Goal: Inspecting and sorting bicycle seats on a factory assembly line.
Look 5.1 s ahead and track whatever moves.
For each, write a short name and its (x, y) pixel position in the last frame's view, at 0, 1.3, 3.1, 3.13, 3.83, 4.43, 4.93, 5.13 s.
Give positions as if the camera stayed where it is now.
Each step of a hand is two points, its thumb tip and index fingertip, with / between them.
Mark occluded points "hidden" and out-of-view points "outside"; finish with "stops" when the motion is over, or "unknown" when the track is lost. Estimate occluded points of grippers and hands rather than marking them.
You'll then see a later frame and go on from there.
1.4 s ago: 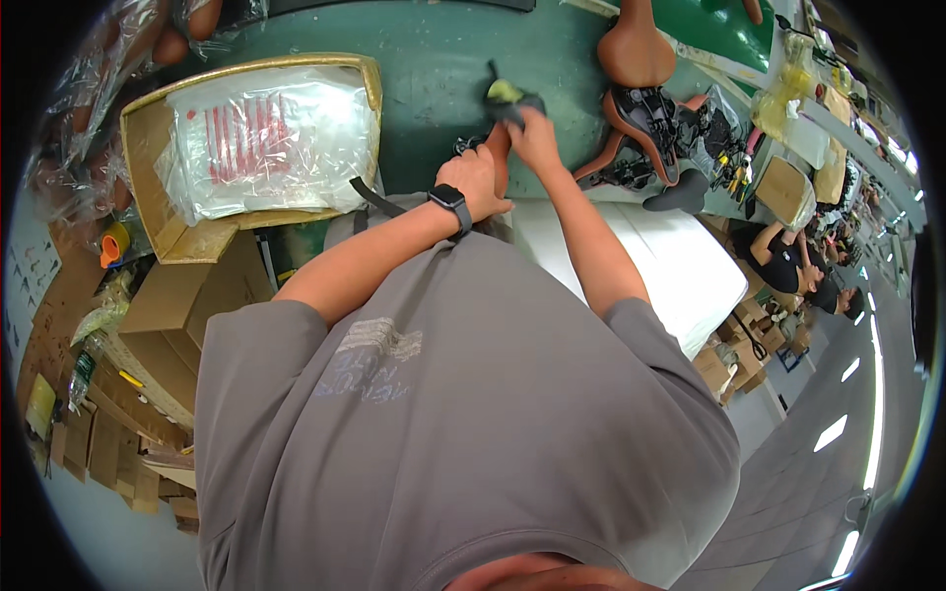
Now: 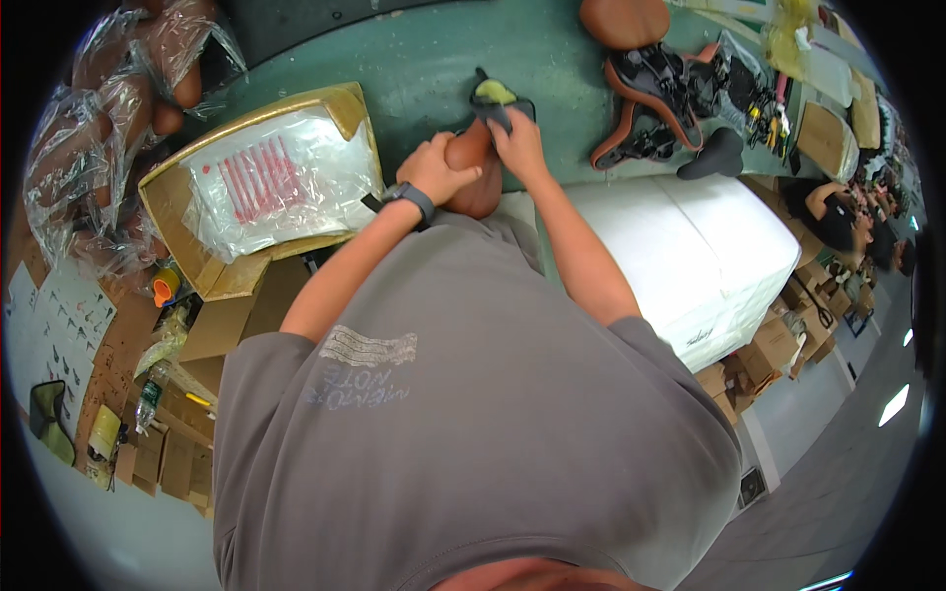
grey and yellow-green cloth: (500, 100) (499, 70) (492, 81) (486, 90) (466, 79) (475, 79) (466, 120) (492, 91)
brown bicycle seat: (473, 170) (489, 162) (481, 167) (478, 171) (449, 165) (448, 168) (446, 180) (455, 171)
left hand: (477, 170)/(452, 134) (495, 166)/(461, 141) (486, 165)/(460, 142) (484, 165)/(458, 143) (449, 142)/(442, 131) (453, 146)/(448, 130) (453, 149)/(445, 126) (461, 150)/(449, 129)
right hand: (495, 115)/(500, 110) (487, 87)/(492, 83) (492, 100)/(497, 98) (489, 106)/(493, 103) (467, 104)/(465, 90) (470, 115)/(469, 103) (477, 138)/(477, 129) (484, 110)/(489, 105)

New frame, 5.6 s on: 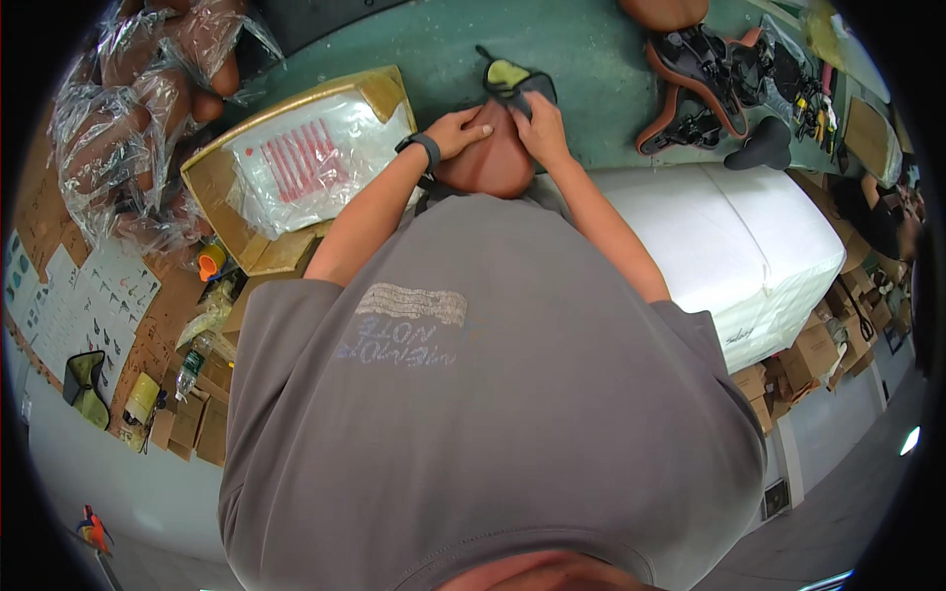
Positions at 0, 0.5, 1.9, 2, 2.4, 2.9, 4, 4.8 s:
grey and yellow-green cloth: (516, 83) (511, 104) (510, 137) (523, 96) (503, 90) (523, 116) (565, 90) (558, 72)
brown bicycle seat: (489, 155) (490, 161) (479, 160) (486, 158) (481, 156) (485, 144) (484, 138) (467, 181)
left hand: (494, 129)/(487, 110) (493, 135)/(483, 115) (481, 131)/(477, 113) (486, 130)/(480, 112) (477, 127)/(472, 114) (479, 126)/(477, 109) (467, 150)/(471, 97) (429, 180)/(444, 135)
right hand: (515, 108)/(516, 97) (516, 131)/(513, 118) (516, 166)/(513, 149) (517, 121)/(522, 103) (502, 117)/(501, 101) (518, 131)/(516, 117) (576, 96)/(577, 90) (571, 169)/(491, 116)

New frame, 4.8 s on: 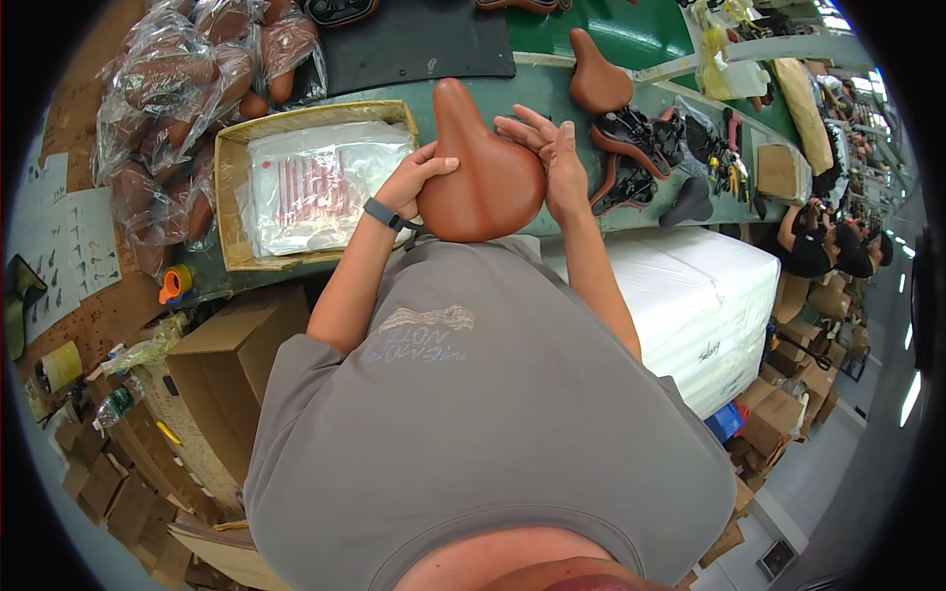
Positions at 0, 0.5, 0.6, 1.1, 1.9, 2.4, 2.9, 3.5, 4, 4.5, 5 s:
brown bicycle seat: (479, 173) (489, 159) (509, 164) (514, 229) (514, 239) (488, 191) (432, 148) (371, 107) (83, 126) (93, 94) (93, 94)
clear plastic bag: hidden hidden hidden hidden (320, 187) (373, 267) (373, 230) (370, 101) (82, 122) (94, 83) (94, 83)
brown bicycle seat: (340, 10) (340, 10) (340, 10) (340, 10) (340, 10) (340, 10) (340, 10) (340, 10) (340, 10) (411, 45) (477, 150)
left hand: (455, 160)/(464, 142) (463, 178)/(441, 131) (481, 198)/(478, 145) (414, 214)/(409, 194) (377, 257)/(374, 255) (428, 246)/(424, 241) (263, 271)/(273, 256) (249, 209)/(267, 208) (86, 120)/(88, 116) (392, 166)/(385, 167) (403, 187)/(394, 186)
right hand: (566, 120)/(511, 110) (558, 155)/(529, 137) (573, 158)/(530, 157) (535, 232)/(525, 243) (534, 250)/(524, 255) (541, 264)/(510, 234) (445, 225)/(430, 196) (344, 168)/(370, 137) outside (458, 26)/(423, 46) (467, 194)/(500, 168)

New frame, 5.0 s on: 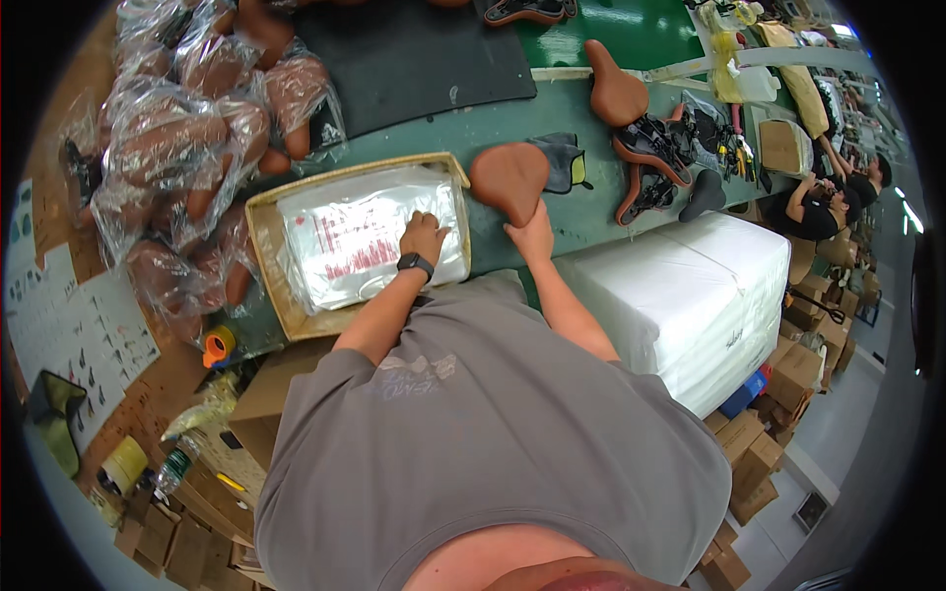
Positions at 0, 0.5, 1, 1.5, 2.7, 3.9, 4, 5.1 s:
brown bicycle seat: (510, 179) (533, 200) (520, 232) (538, 238) (543, 256) (368, 231) (370, 231) (430, 159)
clear plastic bag: hidden hidden hidden (373, 267) (364, 249) (309, 296) (308, 297) (312, 190)
left hand: (446, 226)/(436, 226) (538, 253)/(503, 164) (511, 231)/(494, 182) (540, 262)/(515, 199) (426, 222)/(424, 223) (358, 309)/(360, 304) (363, 312)/(368, 309) (245, 224)/(255, 217)
right hand: (508, 226)/(537, 196) (527, 265)/(562, 230) (529, 303)/(563, 266) (546, 310)/(579, 271) (540, 271)/(529, 276) (369, 322)/(361, 303) (368, 322)/(360, 303) (393, 247)/(380, 203)

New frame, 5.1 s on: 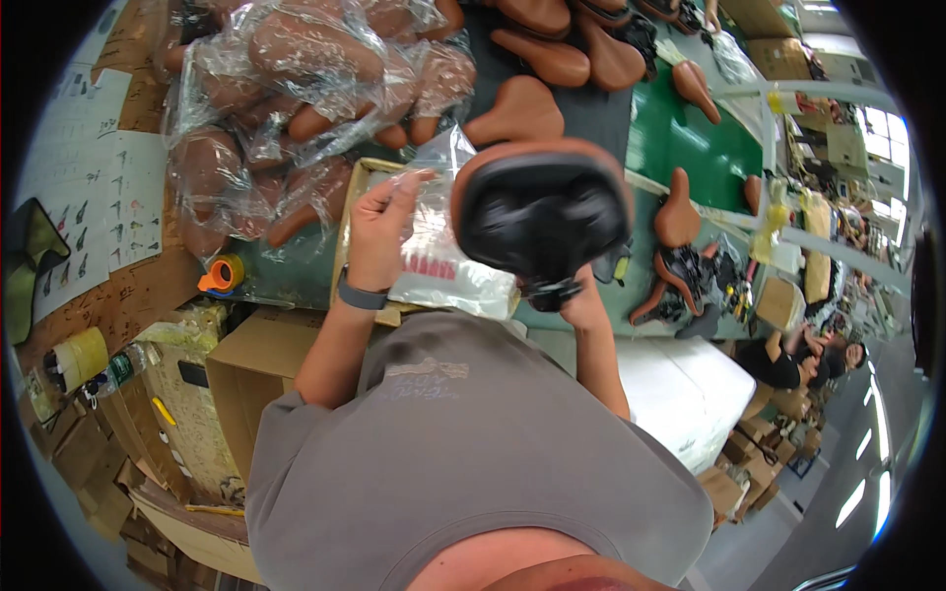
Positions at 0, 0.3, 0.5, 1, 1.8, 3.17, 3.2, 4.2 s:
brown bicycle seat: (541, 214) (484, 141) (319, 14) outside stops
clear plastic bag: (439, 185) (489, 79) (281, 8) outside stops
brown bicycle seat: (520, 112) (520, 112) (520, 112) (589, 169) (644, 337) (592, 388) (590, 386) (559, 313)
clear plastic bag: hidden hidden hidden (466, 253) (432, 241) (440, 245) (441, 244) (420, 260)
left hand: (420, 194)/(433, 194) (466, 80)/(491, 66) unknown
right hand: (530, 288)/(530, 245) (514, 163)/(496, 138) (481, 88)/(474, 67) (582, 182)/(607, 173) (636, 360)/(606, 350) (570, 389)/(572, 370) (567, 388)/(568, 369) (554, 344)/(524, 302)

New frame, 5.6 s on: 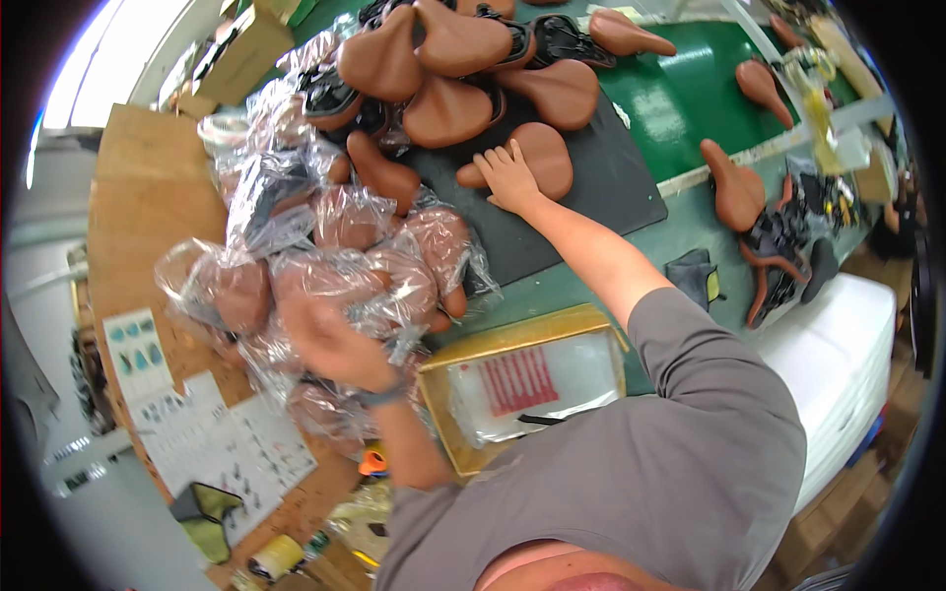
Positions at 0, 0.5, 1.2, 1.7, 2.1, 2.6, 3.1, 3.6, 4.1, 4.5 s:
brown bicycle seat: (531, 163) (640, 269) (652, 351) (547, 352) (567, 334) (580, 339) (426, 157) (237, 161) stops
clear plastic bag: (525, 387) (524, 378) (539, 374) (496, 413) (509, 382) (570, 315) (418, 182) (230, 150) stops
brown bicycle seat: (446, 112) (446, 112) (446, 112) (446, 112) (446, 112) (446, 112) (446, 112) (466, 100) (639, 266) hidden
left hand: (336, 304)/(321, 299) (598, 362)/(585, 357) (541, 369)/(536, 368) (571, 445)/(573, 440) (465, 443)/(485, 426) (579, 458)/(583, 458) (415, 268)/(418, 253) (389, 275)/(407, 249) unknown
right hand: (492, 192)/(482, 155) (654, 304)/(673, 281) (653, 408)/(652, 398) (593, 468)/(581, 451) (618, 477)/(607, 455) (623, 432)/(653, 388) (564, 281)/(560, 230) (470, 111)/(475, 119) (661, 291)/(678, 276) (653, 362)/(682, 329)

